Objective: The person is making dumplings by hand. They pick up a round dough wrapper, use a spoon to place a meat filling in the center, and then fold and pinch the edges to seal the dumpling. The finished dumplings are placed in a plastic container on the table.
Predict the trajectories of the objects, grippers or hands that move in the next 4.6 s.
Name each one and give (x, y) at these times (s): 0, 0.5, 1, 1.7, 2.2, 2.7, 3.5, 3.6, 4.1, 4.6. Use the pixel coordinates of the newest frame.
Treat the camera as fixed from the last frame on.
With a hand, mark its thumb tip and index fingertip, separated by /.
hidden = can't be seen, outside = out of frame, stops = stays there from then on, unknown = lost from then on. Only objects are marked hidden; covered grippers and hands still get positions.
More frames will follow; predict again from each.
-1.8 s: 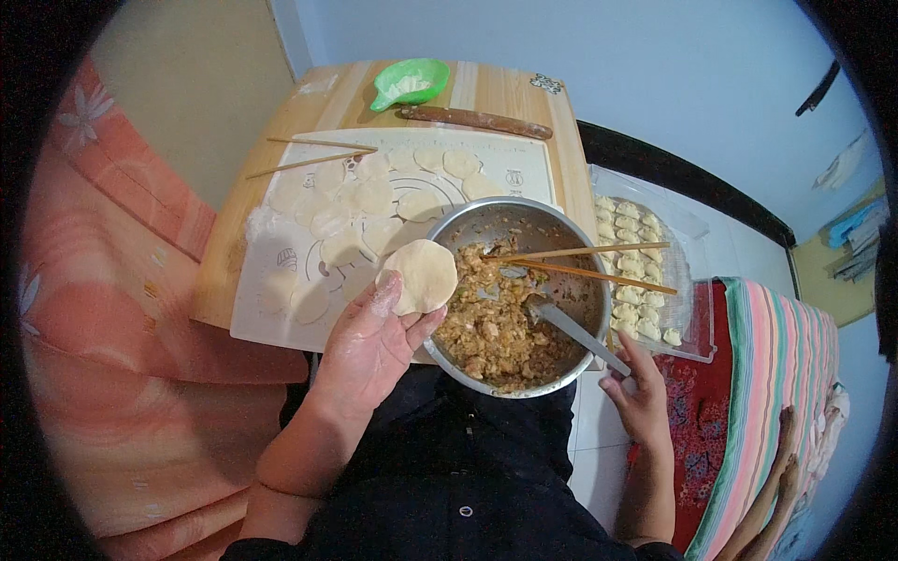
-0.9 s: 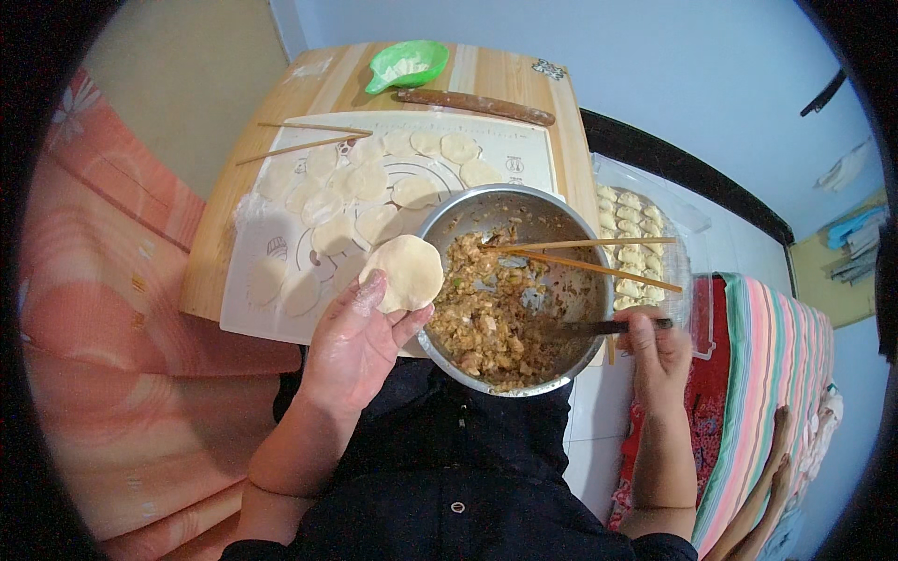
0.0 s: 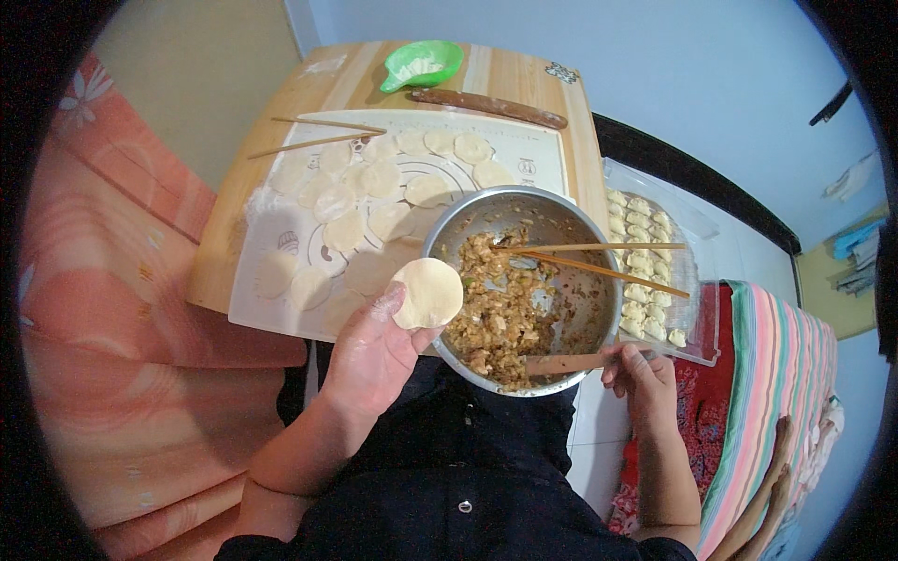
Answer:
round dumpling wrapper: (427, 293) (417, 309) (474, 334) (477, 316) (448, 310) (449, 315) (494, 331) (491, 326) (450, 311) (443, 311)
flat metal filling spatula: (582, 362) (566, 367) (604, 343) (611, 328) (595, 352) (602, 340) (557, 361) (572, 349) (579, 363) (570, 354)
left hand: (394, 285)/(423, 268) (388, 302)/(421, 281) (441, 309)/(482, 295) (434, 285)/(488, 283) (407, 282)/(458, 272) (414, 287)/(462, 279) (455, 292)/(509, 294) (451, 286)/(507, 288) (411, 280)/(459, 272) (403, 282)/(454, 275)
right hand: (630, 344)/(604, 353) (616, 350)/(591, 356) (665, 347)/(633, 342) (674, 392)/(656, 376) (630, 355)/(616, 352) (657, 327)/(631, 333) (631, 435)/(617, 410) (652, 427)/(637, 401) (624, 376)/(605, 368) (635, 337)/(607, 344)

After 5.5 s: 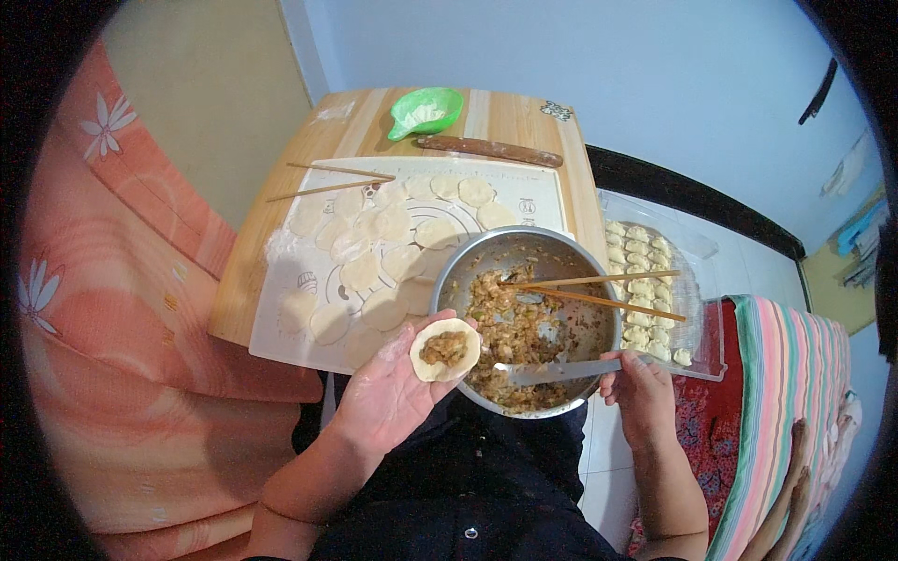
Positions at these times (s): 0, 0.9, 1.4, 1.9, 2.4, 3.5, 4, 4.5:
round dumpling wrapper: (445, 349) (443, 350) (465, 359) (492, 374) (475, 355) (489, 346) (488, 345) (478, 355)
flat metal filling spatula: (567, 370) (604, 378) (610, 362) (582, 381) (595, 373) (539, 395) (536, 392) (565, 380)
left hand: (408, 324)/(454, 315) (403, 325)/(452, 316) (429, 331)/(475, 325) (459, 343)/(507, 339) (442, 327)/(489, 321) (448, 333)/(491, 307) (445, 326)/(497, 306) (439, 322)/(496, 316)
right hand: (632, 348)/(606, 358) (645, 358)/(619, 371) (674, 348)/(650, 354) (663, 428)/(637, 409) (618, 428)/(626, 407) (572, 472)/(570, 450) (572, 470)/(571, 449) (632, 435)/(624, 418)

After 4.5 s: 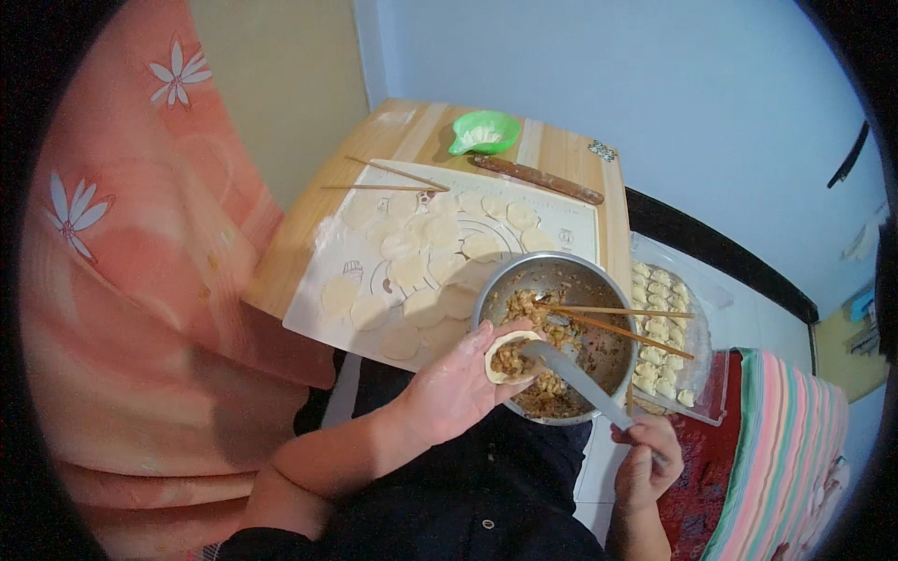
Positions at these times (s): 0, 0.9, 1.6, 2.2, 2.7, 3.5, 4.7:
round dumpling wrapper: (514, 358) (521, 381) (509, 379) (526, 400) (531, 398) (525, 399) (525, 378)
flat metal filling spatula: (586, 388) (598, 405) (620, 390) stops
left hand: (485, 322)/(533, 326) (500, 333)/(546, 352) (487, 343)/(526, 350) (514, 375)/(546, 373) (530, 395)/(554, 378) (531, 391)/(543, 351) (510, 355)/(534, 355)
right hand: (637, 446)/(631, 432) (646, 418)/(639, 406) (653, 398)/(669, 380) (542, 443)/(533, 425) (538, 416)/(546, 408) (540, 406)/(548, 398) (629, 419)/(628, 414)

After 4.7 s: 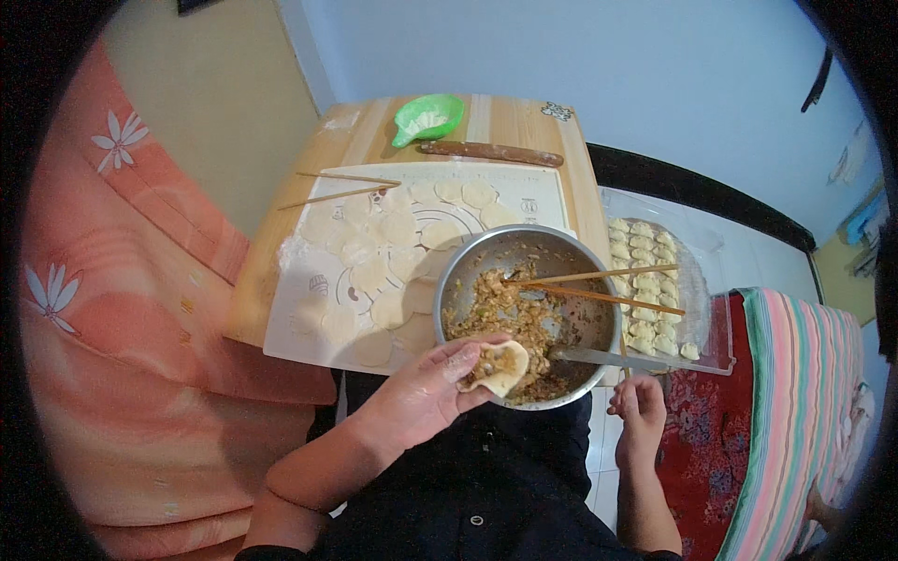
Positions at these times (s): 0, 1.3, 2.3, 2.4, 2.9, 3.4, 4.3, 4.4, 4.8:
round dumpling wrapper: (495, 366) (495, 364) (511, 372) (514, 373) (517, 366) (498, 364) (515, 360) stops
flat metal filling spatula: (610, 359) (602, 366) (606, 380) (607, 378) (580, 381) (621, 353) (608, 344) stops
left hand: (472, 345)/(504, 339) (475, 339)/(506, 337) (484, 330)/(524, 342) (487, 332)/(529, 346) (492, 330)/(533, 340) (468, 332)/(507, 333) (473, 345)/(520, 325) (473, 348)/(522, 326) (469, 357)/(515, 318)
right hand: (626, 388)/(625, 382) (654, 359)/(636, 359) (651, 373)/(634, 371) (664, 370)/(643, 369) (646, 369)/(625, 370) (656, 343)/(644, 345) (544, 383)/(557, 357) (547, 379)/(552, 360) (539, 402)/(530, 393)

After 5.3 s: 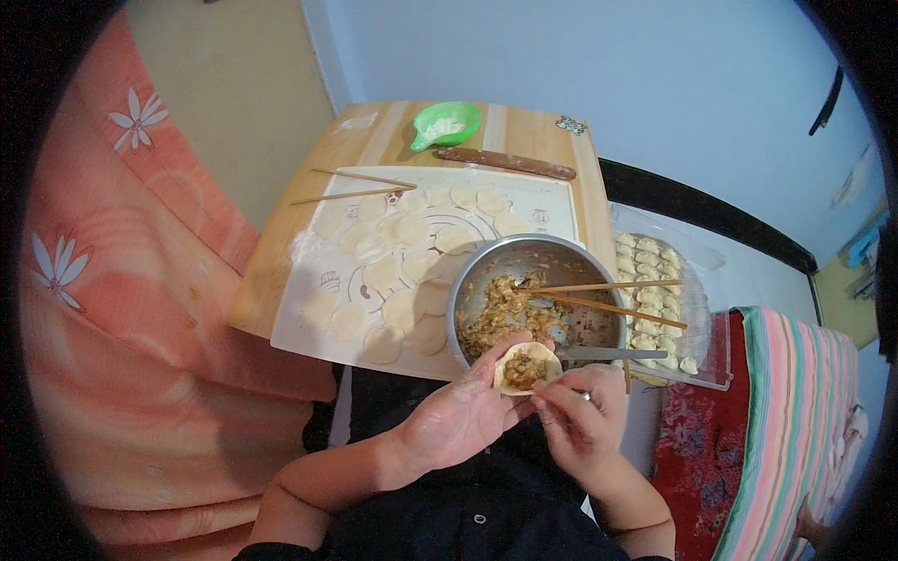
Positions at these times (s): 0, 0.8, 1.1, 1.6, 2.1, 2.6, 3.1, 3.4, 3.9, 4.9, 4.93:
round dumpling wrapper: (526, 369) (502, 374) (499, 375) (499, 383) (496, 388) (498, 392) (503, 391) (511, 394) (531, 386) (518, 382) (518, 382)
left hand: (480, 359)/(530, 335) (502, 386)/(505, 347) (504, 391)/(503, 349) (504, 398)/(499, 353) (511, 403)/(506, 361) (515, 409)/(512, 363) (516, 411)/(509, 369) (524, 416)/(520, 389) (532, 414)/(531, 322) (520, 400)/(532, 355) (521, 398)/(532, 353)
right hand: (538, 403)/(541, 388) (517, 411)/(543, 380) (522, 405)/(532, 391) (527, 402)/(544, 375) (526, 401)/(533, 387) (529, 405)/(535, 381) (533, 403)/(542, 385) (536, 409)/(540, 381) (557, 394)/(565, 383) (541, 398)/(549, 376) (541, 397)/(549, 373)

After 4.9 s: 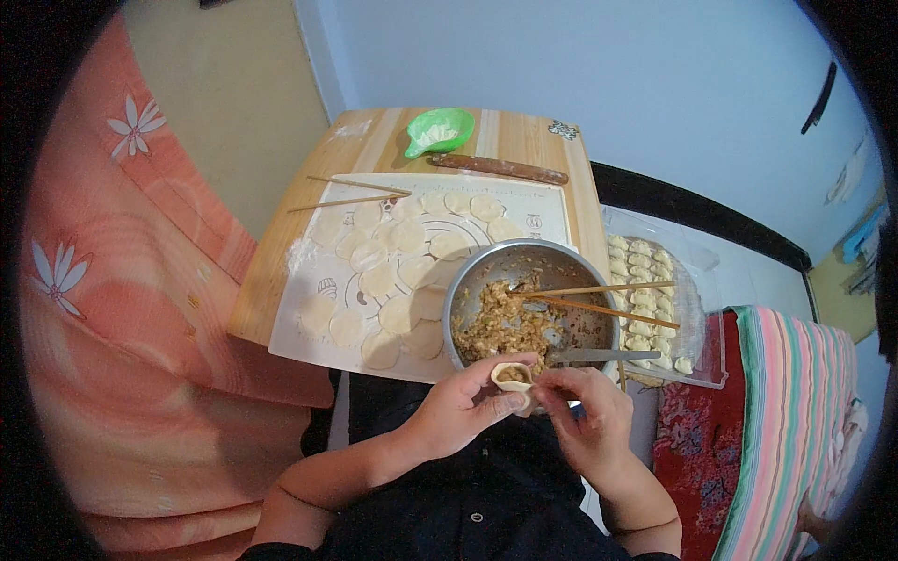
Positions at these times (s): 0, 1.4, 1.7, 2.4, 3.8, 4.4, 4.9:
round dumpling wrapper: (515, 384) (517, 389) (524, 391) (518, 394) (360, 323) (320, 289) (293, 293)
left hand: (519, 400)/(529, 356) (521, 404)/(536, 365) (525, 403)/(541, 370) (517, 400)/(530, 369) (346, 316)/(371, 297) (305, 282)/(327, 264) (282, 287)/(298, 270)
right hand: (538, 399)/(546, 375) (535, 403)/(528, 383) (538, 396)/(545, 380) (530, 393)/(528, 377) (468, 332)/(463, 306) (446, 138)/(456, 156) (440, 156)/(436, 163)

